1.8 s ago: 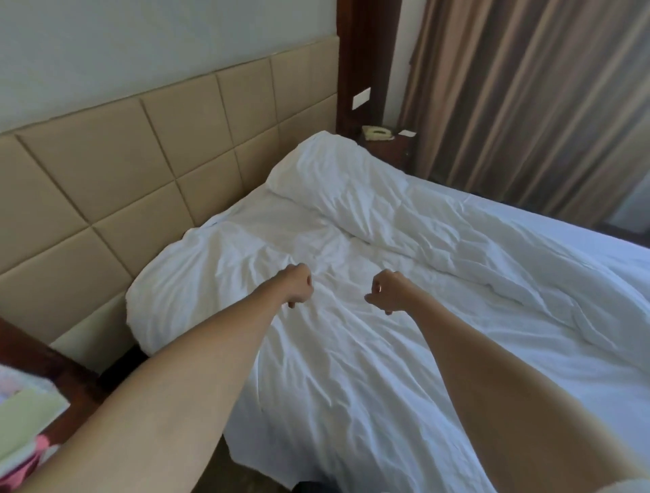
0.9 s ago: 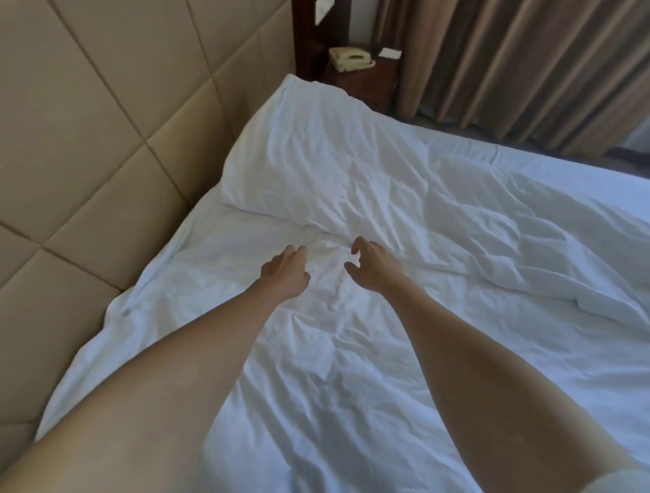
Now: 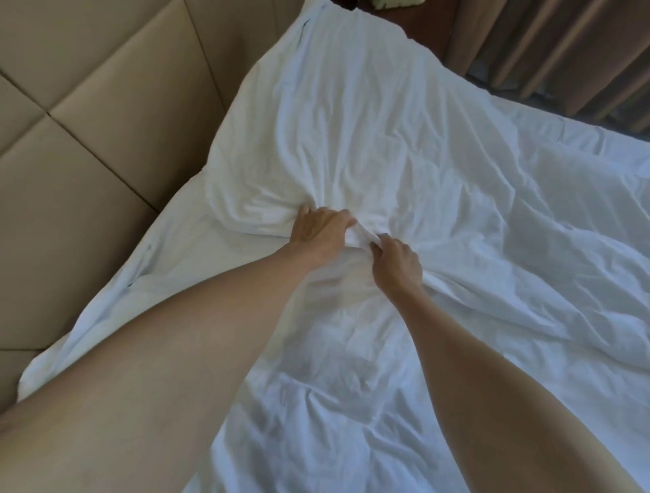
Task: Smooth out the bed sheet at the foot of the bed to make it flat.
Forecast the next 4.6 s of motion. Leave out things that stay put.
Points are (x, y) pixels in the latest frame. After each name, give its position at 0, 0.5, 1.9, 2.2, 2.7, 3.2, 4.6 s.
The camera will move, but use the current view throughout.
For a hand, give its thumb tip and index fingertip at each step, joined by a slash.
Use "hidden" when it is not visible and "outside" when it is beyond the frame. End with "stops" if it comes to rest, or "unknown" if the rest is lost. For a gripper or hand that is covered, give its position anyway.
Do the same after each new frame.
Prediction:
white duvet: (487, 295) (520, 350) (544, 400) (544, 400) (544, 400) (542, 416) outside
left hand: (343, 217)/(348, 222) (205, 272)/(201, 253) outside outside outside outside outside
right hand: (377, 239)/(379, 243) (234, 279)/(272, 309) outside outside outside outside outside

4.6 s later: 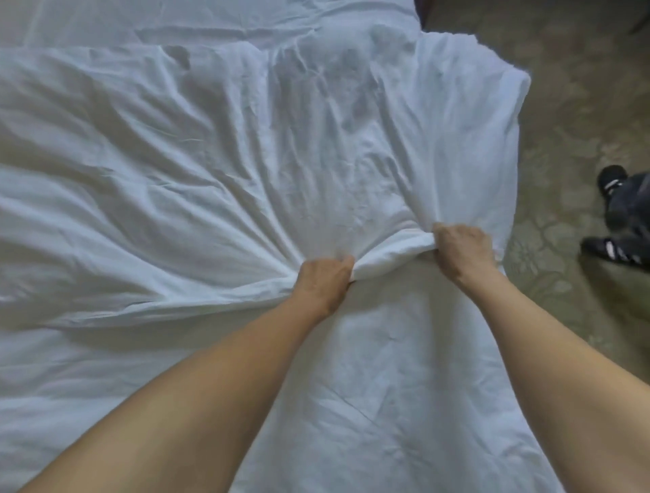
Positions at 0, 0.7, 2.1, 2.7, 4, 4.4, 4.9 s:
white duvet: (193, 285) (108, 366) (108, 366) (108, 366) outside hidden hidden
left hand: (350, 272)/(348, 261) (320, 414)/(309, 401) unknown
right hand: (441, 242)/(440, 237) (358, 393)/(370, 374) unknown

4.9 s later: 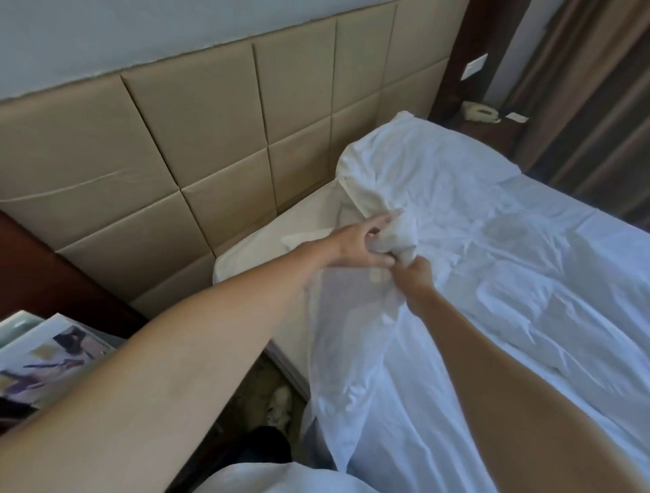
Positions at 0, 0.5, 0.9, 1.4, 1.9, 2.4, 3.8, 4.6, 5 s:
white duvet: (508, 315) (574, 343) (577, 364) (603, 309) (457, 233) (461, 188) (574, 372) stops
left hand: (398, 263)/(396, 212) (407, 253)/(418, 261) (424, 167)/(427, 173) (404, 116)/(412, 118) (392, 24)/(399, 28) (446, 39)/(456, 38) (440, 259)/(441, 264) outside outside
right hand: (385, 255)/(388, 259) (450, 218)/(446, 235) (400, 259)/(432, 238) (498, 177)/(488, 184) (499, 61)/(486, 66) (531, 77)/(523, 79) (533, 315)/(522, 319) outside outside

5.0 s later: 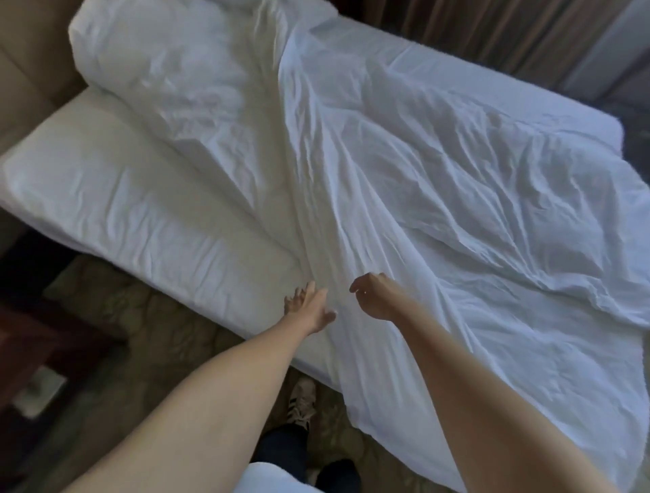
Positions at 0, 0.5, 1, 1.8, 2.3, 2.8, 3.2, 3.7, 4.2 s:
white duvet: (396, 213) (390, 214) (404, 234) (434, 236) (455, 226) (458, 202) (430, 206) (434, 191) (460, 185)
left hand: (336, 311)/(324, 293) (370, 343)/(314, 345) (475, 370)/(468, 371) outside outside outside outside outside outside
right hand: (364, 290)/(349, 289) (376, 321)/(351, 295) (436, 340)/(442, 319) outside outside outside outside outside outside

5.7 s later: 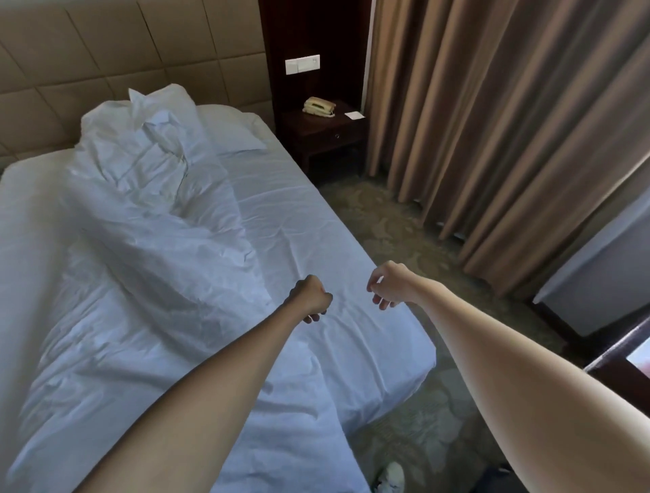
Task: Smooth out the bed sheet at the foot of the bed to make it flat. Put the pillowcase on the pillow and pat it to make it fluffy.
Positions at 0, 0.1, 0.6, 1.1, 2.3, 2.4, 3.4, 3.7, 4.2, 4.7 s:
white duvet: (162, 280) (162, 280) (162, 280) (162, 280) (162, 280) (162, 280) (162, 280) (162, 280) (162, 280) (158, 100)
left hand: (326, 297)/(325, 303) (351, 284)/(348, 291) (440, 208)/(434, 216) (433, 170)/(430, 177) (301, 92)/(300, 101) (292, 88)/(291, 97) (220, 90)/(224, 95) (203, 96)/(204, 100) (184, 113)/(172, 121) (172, 103)/(169, 106)
right hand: (380, 283)/(371, 292) (407, 271)/(397, 280) (485, 192)/(474, 202) (474, 162)/(466, 173) (319, 75)/(321, 81) (311, 74)/(312, 78) (223, 70)/(226, 74) (198, 72)/(199, 77) (171, 106)/(161, 111) (171, 89)/(169, 91)

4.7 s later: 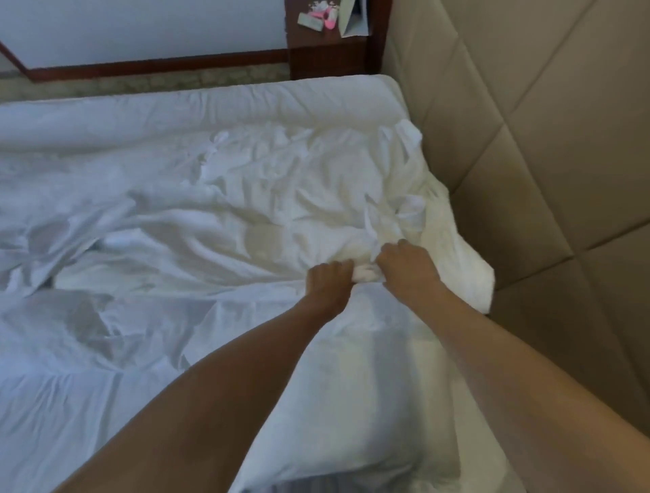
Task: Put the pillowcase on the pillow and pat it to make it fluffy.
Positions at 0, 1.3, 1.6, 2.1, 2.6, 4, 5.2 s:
white duvet: (203, 239) (151, 247) (69, 255) outside (69, 241) (69, 241) (20, 242)
left hand: (348, 274)/(348, 267) (370, 327)/(344, 264) (204, 338)/(209, 282) outside outside outside outside
right hand: (396, 273)/(391, 268) (342, 226)/(363, 217) (156, 233)/(175, 215) outside (7, 378)/(24, 361) outside outside

